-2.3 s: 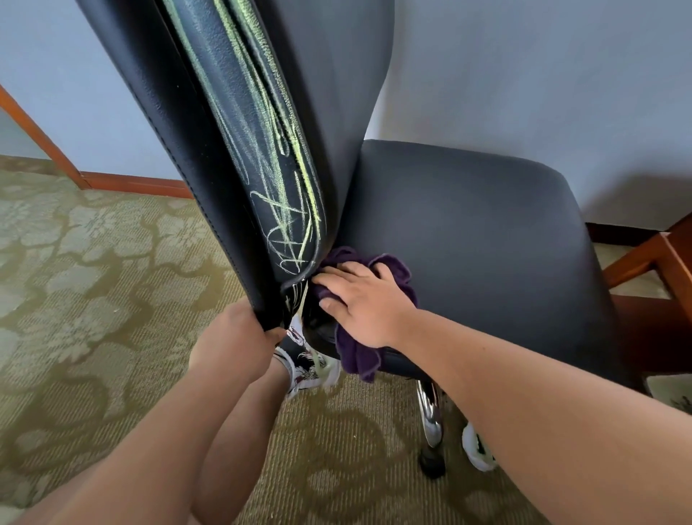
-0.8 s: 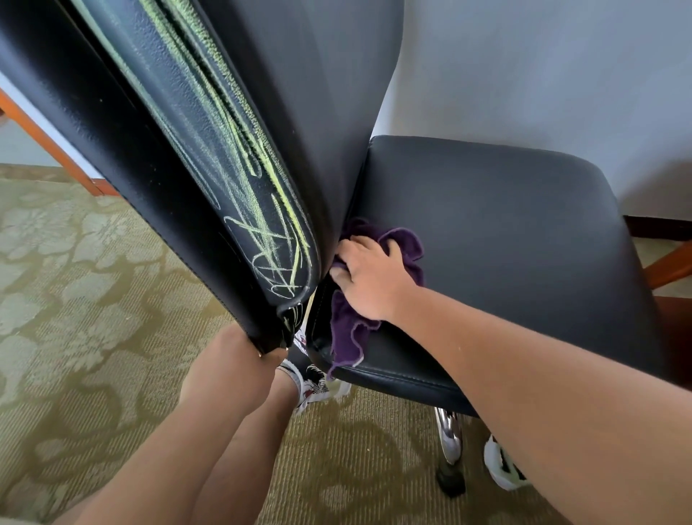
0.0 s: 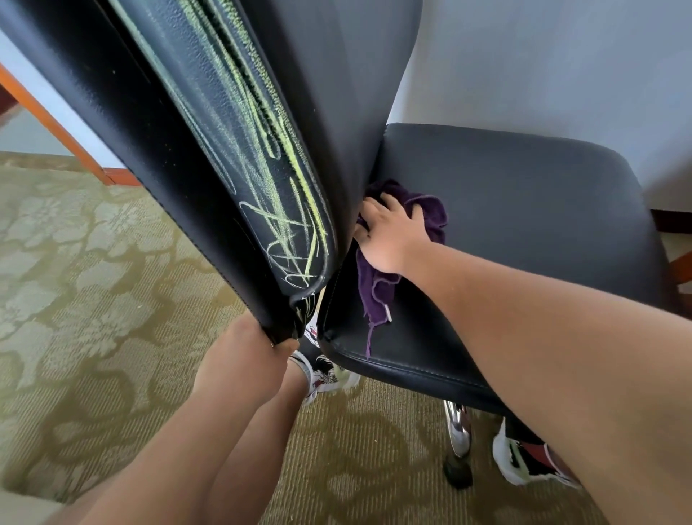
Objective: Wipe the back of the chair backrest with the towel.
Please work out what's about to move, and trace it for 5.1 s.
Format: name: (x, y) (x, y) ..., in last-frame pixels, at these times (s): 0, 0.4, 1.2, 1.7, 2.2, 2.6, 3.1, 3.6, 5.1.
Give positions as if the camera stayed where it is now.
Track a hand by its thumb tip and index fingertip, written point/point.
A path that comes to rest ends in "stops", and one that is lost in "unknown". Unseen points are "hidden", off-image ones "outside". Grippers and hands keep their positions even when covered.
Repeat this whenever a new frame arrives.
purple towel: (387, 260) (382, 321) (435, 373) (439, 380) (411, 411) (415, 414) (423, 439) (418, 418) (420, 448)
black leather office chair: (384, 179) (385, 209) (417, 256) (431, 267) (445, 274) (465, 272) (445, 262) (440, 258) (444, 268)
left hand: (292, 335)/(285, 329) (294, 342)/(279, 332) (333, 382)/(313, 371) (362, 409)/(308, 420) (373, 409)/(336, 443) (393, 410)/(360, 444) (360, 385)/(326, 426) (348, 379)/(316, 423) (372, 404)/(332, 417)
right hand: (355, 221)/(355, 205) (327, 312)/(322, 293) (377, 361)/(373, 326) (390, 358)/(404, 320) (393, 349)/(391, 307) (395, 361)/(387, 346) (383, 368)/(374, 355) (386, 339)/(376, 335) (376, 387)/(376, 389)

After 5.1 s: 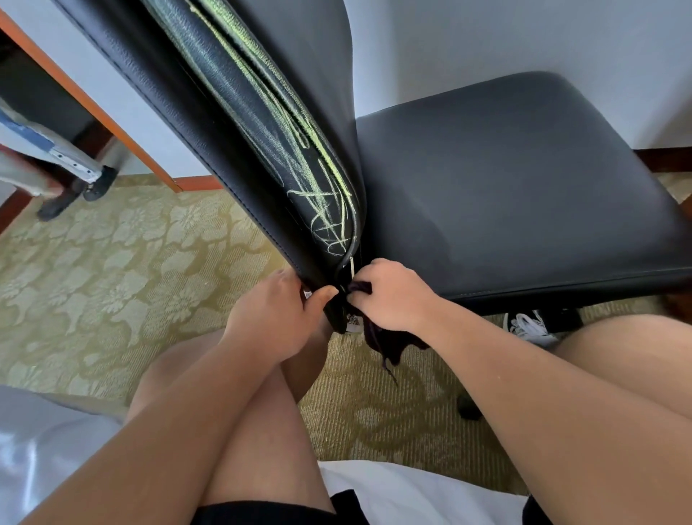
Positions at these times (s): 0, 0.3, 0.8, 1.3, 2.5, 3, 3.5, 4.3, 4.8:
purple towel: (384, 333) (370, 312) (391, 312) (361, 315) (355, 300) (370, 318) (380, 366) (356, 307) (373, 338)
right hand: (349, 290)/(351, 294) (344, 268)/(344, 268) (343, 309)/(348, 296) (340, 269)/(338, 255) (342, 266)/(342, 254) (358, 289)/(352, 268) (351, 311)/(351, 302) (350, 263)/(346, 247) (348, 287)/(350, 289)

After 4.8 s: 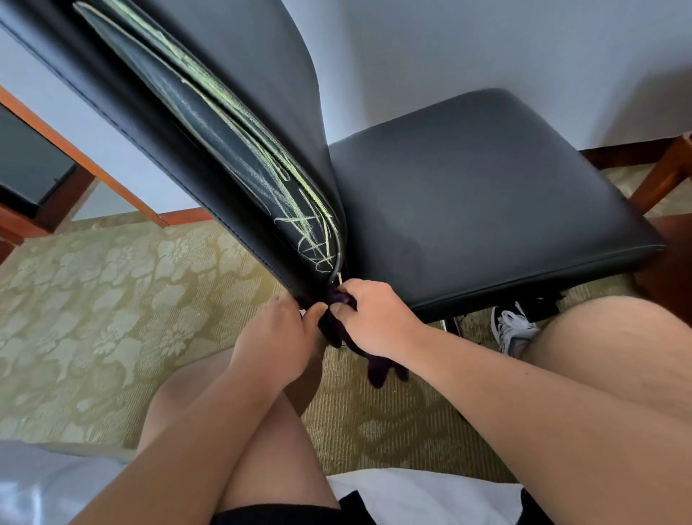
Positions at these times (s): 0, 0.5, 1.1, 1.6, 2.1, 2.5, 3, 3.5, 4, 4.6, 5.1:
purple towel: (362, 344) (407, 345) (420, 380) (412, 368) (410, 364) (422, 379) (424, 377) (408, 370) (413, 378) (421, 337) (426, 317)
black leather office chair: (355, 209) (381, 207) (397, 202) (399, 200) (405, 191) (405, 195) (405, 198) (408, 185) stops
left hand: (320, 301)/(297, 316) (345, 280)/(306, 306) (367, 281)/(325, 313) (376, 285)/(326, 316) (378, 299)/(381, 276) (397, 288)/(341, 317) (365, 214)/(289, 278) (356, 229)/(328, 250) (364, 226)/(317, 271) (372, 228)/(331, 267) (362, 227)/(320, 271)
right hand: (335, 299)/(337, 301) (386, 294)/(388, 295) (393, 296)/(390, 300) (391, 302)/(401, 308) (400, 289)/(397, 288) (399, 303)/(408, 315) (379, 273)/(395, 267) (394, 290)/(396, 281) (405, 297)/(412, 300) (410, 282)/(424, 293) (416, 270)/(424, 276)

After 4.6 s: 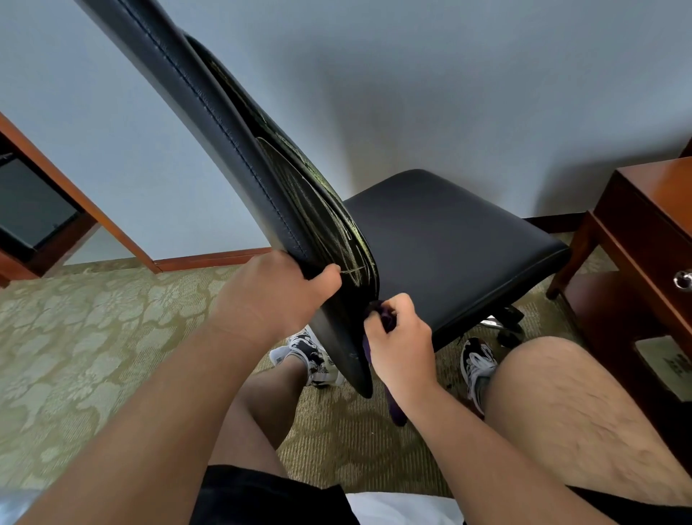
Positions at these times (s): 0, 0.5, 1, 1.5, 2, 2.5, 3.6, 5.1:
purple towel: (381, 352) (384, 337) (383, 317) (374, 397) (374, 317) (361, 348) (339, 308) (339, 305)
black leather office chair: (365, 238) (364, 237) (364, 236) (356, 238) (352, 233) (339, 226) (318, 223) (317, 224)
left hand: (340, 264)/(313, 293) (335, 265)/(306, 296) (334, 263)/(304, 294) (324, 262)/(290, 292) (323, 266)/(291, 295) (290, 261)/(277, 264) (278, 270)/(276, 263) (287, 258)/(258, 282)
right hand: (373, 309)/(383, 318) (377, 301)/(383, 305) (380, 285)/(381, 282) (365, 326)/(362, 329) (367, 282)/(380, 258) (364, 281)/(355, 275) (334, 264)/(342, 252) (330, 256)/(335, 257)

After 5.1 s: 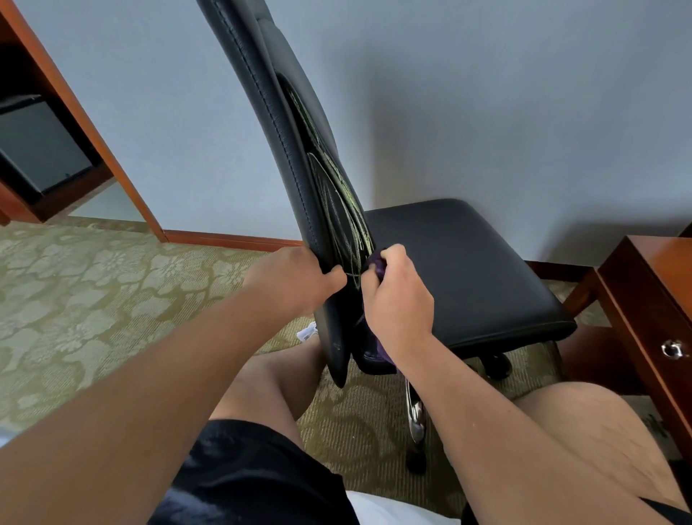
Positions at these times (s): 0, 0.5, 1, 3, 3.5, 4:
purple towel: (374, 314) (381, 341) (371, 359) (365, 362) (359, 356) (359, 339)
left hand: (336, 263)/(306, 280) (340, 263)/(310, 284) (346, 269)/(318, 289) unknown
right hand: (373, 268)/(379, 270) (382, 279)/(388, 284) (381, 301)/(386, 309) (361, 288)/(364, 302) (357, 296)/(359, 314) (355, 274)/(351, 288)

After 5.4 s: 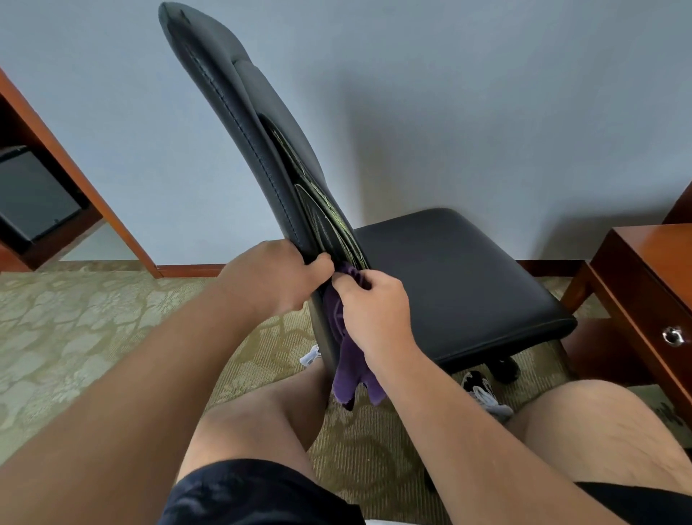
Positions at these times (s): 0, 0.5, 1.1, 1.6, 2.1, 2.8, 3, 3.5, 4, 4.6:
purple towel: (348, 346) (348, 372) (373, 370) (367, 354) (355, 346) (394, 371) (392, 280) (390, 327) (392, 314) (384, 308)
black leather office chair: (365, 254) (370, 263) (372, 269) (369, 264) (368, 257) (372, 262) (370, 251) (373, 256) (372, 256) (366, 251)
left hand: (325, 256)/(303, 286) (324, 256)/(302, 289) (310, 265)/(318, 293) (319, 259)/(325, 289) (321, 264)/(305, 276) (318, 273)/(339, 282) (321, 275)/(338, 268) (317, 279)/(349, 247) (319, 284)/(352, 250) (321, 283)/(349, 249)
right hand: (339, 274)/(348, 300) (349, 300)/(350, 324) (363, 314)/(362, 323) (360, 285)/(365, 312) (353, 271)/(360, 299) (399, 300)/(398, 307) (381, 269)/(388, 259) (395, 289)/(394, 285) (382, 299)/(396, 290) (373, 279)/(388, 269)

